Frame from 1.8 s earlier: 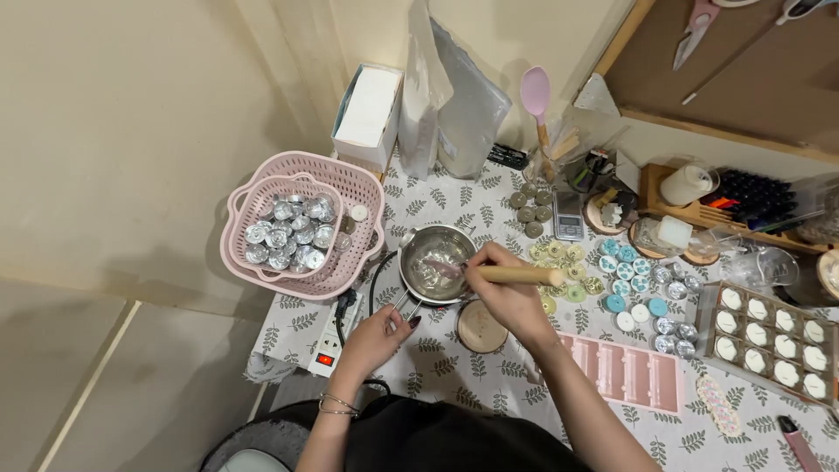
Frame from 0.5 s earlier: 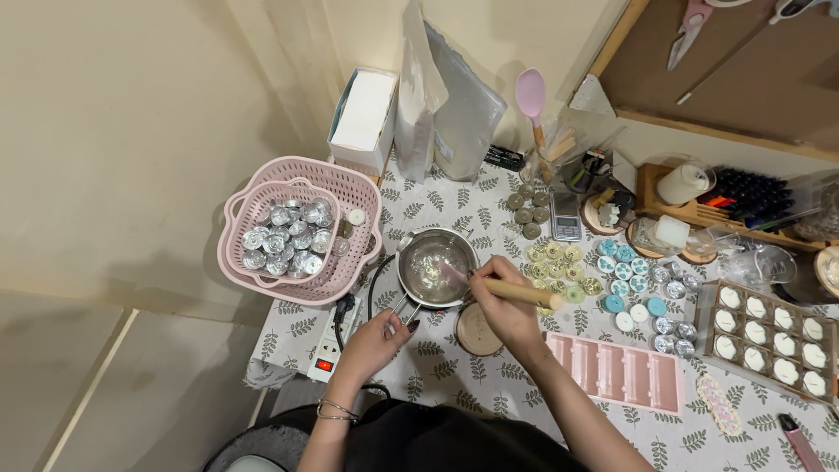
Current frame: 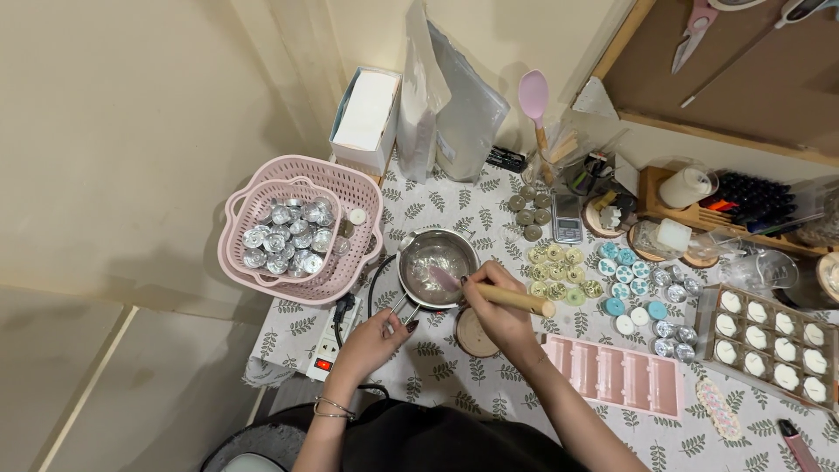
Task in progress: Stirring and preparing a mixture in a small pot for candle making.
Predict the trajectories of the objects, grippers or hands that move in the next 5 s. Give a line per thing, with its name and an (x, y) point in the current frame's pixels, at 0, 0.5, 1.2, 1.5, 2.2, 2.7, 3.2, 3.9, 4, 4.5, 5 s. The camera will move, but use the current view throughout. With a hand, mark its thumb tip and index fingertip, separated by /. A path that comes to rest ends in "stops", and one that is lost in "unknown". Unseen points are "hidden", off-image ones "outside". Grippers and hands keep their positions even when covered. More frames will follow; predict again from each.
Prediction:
pink silicone spatula with wooden handle: (488, 291) (492, 289) (478, 290) (497, 280) (475, 280) (501, 246) (479, 266) (470, 293) (481, 280) (490, 288) (495, 283)
right hand: (466, 283)/(471, 291) (470, 282)/(474, 290) (458, 286)/(469, 290) (474, 273)/(481, 279) (460, 272)/(468, 292) (478, 238)/(481, 250) (461, 258)/(470, 271) (454, 282)/(459, 290) (460, 272)/(462, 281) (469, 281)/(462, 287) (474, 275)/(468, 279)

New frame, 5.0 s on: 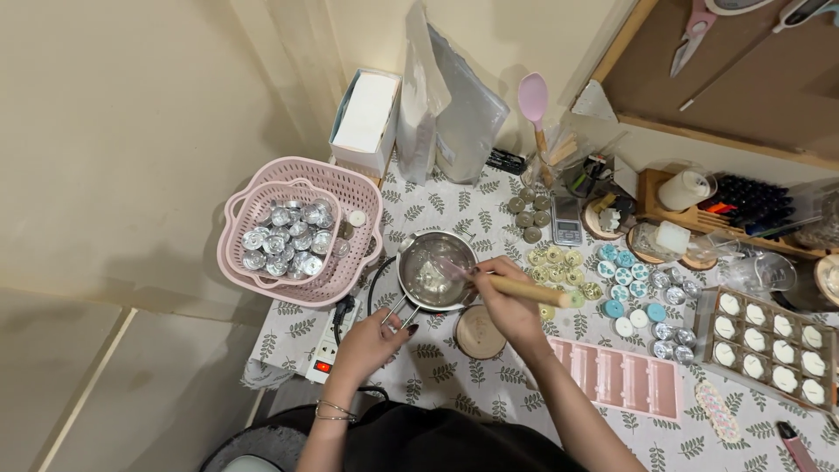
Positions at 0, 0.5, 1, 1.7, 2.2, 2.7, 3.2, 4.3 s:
pink silicone spatula with wooden handle: (498, 283) (488, 280) (493, 278) (492, 283) (517, 267) (508, 257) (497, 266) (506, 274)
right hand: (478, 275)/(471, 279) (467, 269)/(466, 274) (475, 267)/(472, 279) (473, 271)/(475, 283) (496, 267)/(493, 263) (491, 252)/(490, 260) (476, 265)/(478, 273) (486, 262)/(485, 277)

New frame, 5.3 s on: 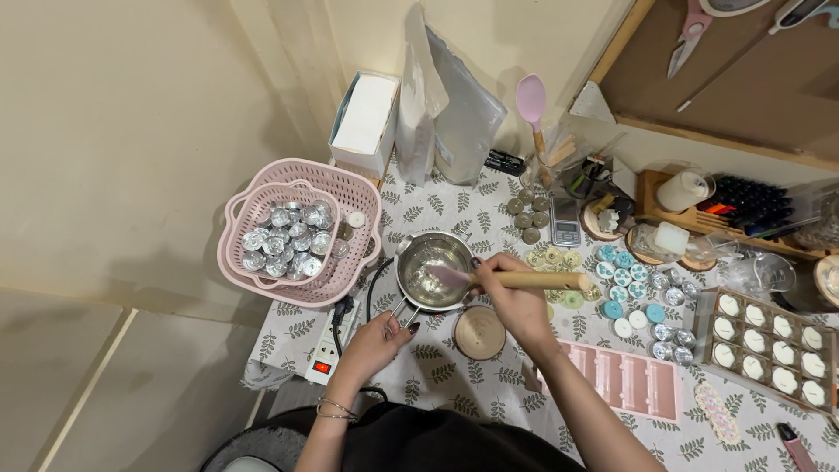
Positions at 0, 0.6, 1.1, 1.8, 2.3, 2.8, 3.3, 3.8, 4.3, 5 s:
pink silicone spatula with wooden handle: (503, 279) (484, 285) (508, 268) (502, 254) (472, 265) (475, 233) (467, 257) (485, 253) (487, 252) (480, 256)
right hand: (479, 267)/(476, 281) (463, 275)/(469, 290) (488, 257)/(486, 268) (483, 245)/(484, 262) (449, 256)/(454, 268) (458, 224)/(459, 242) (445, 250)/(451, 264) (462, 245)/(466, 260) (464, 242)/(467, 257) (458, 247)/(467, 263)

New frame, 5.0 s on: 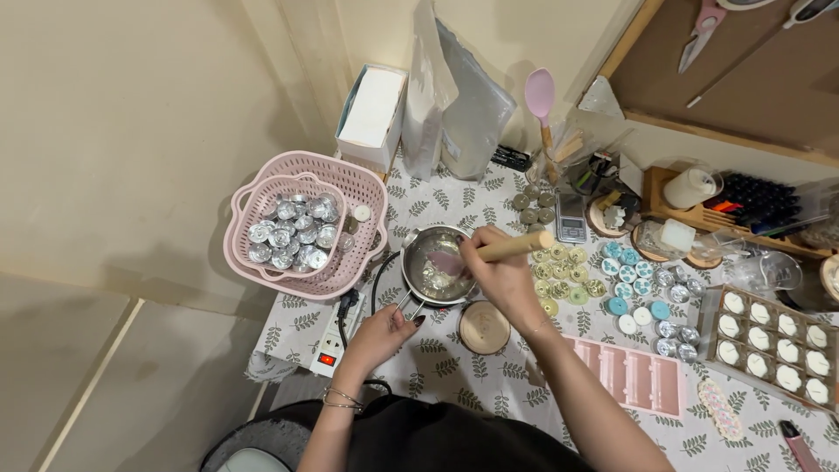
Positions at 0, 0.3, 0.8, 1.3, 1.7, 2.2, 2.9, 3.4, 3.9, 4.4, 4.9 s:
pink silicone spatula with wooden handle: (485, 253) (474, 264) (473, 266) (515, 251) (479, 273) (482, 269) (468, 241) (496, 258) (484, 267) (497, 259) (492, 267)
right hand: (463, 243)/(471, 260) (453, 255)/(462, 267) (452, 261)/(461, 272) (500, 240)/(497, 250) (459, 267)/(463, 273) (460, 278)/(467, 272) (449, 248)/(457, 252) (473, 265)/(473, 261) (462, 270)/(467, 267) (476, 259)/(477, 260) (472, 267)/(473, 265)

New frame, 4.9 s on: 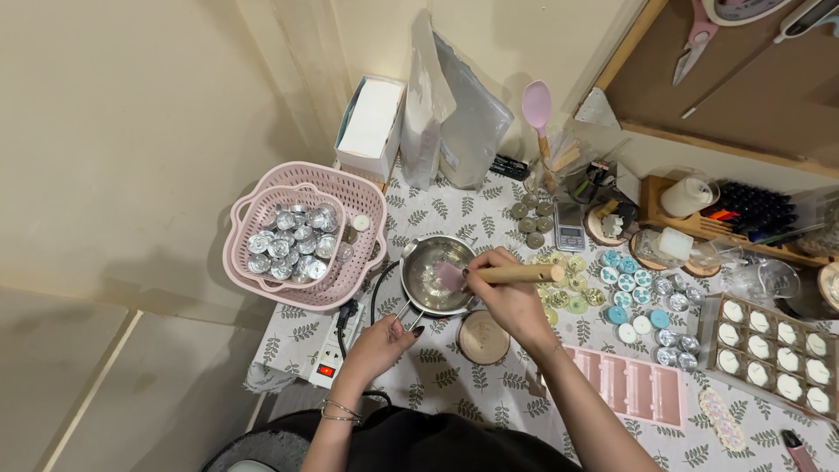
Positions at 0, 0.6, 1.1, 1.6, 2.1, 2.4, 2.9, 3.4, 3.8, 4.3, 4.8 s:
pink silicone spatula with wooden handle: (490, 275) (486, 271) (490, 281) (467, 256) (476, 238) (494, 249) (496, 254) (462, 231) (437, 255) (454, 294) (464, 266)
right hand: (470, 276)/(471, 273) (468, 273)/(470, 271) (481, 298)/(467, 291) (454, 277)/(450, 267) (465, 250)/(470, 240) (478, 264)/(480, 254) (484, 265)/(480, 259) (453, 253)/(450, 244) (427, 277)/(427, 270) (450, 310)/(454, 314) (455, 287)/(452, 288)

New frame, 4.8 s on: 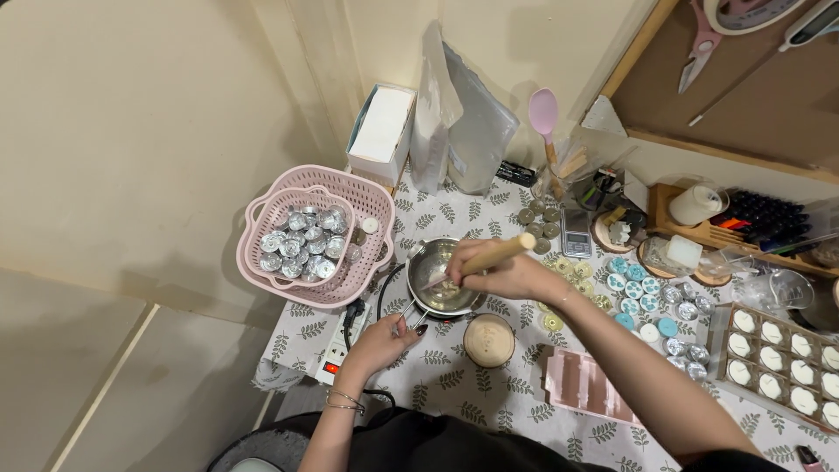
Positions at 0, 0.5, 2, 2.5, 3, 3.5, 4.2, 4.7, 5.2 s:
pink silicone spatula with wooden handle: (472, 265) (433, 229) (494, 268) (481, 264) (484, 257) (476, 263) (480, 271) (482, 272) (493, 273)
right hand: (462, 284)/(459, 286) (428, 246)/(426, 237) (475, 271)/(475, 271) (463, 273)/(465, 272) (460, 263)/(461, 261) (463, 266)/(464, 263) (467, 275)/(464, 271) (471, 275)/(468, 273) (477, 278)/(477, 277)

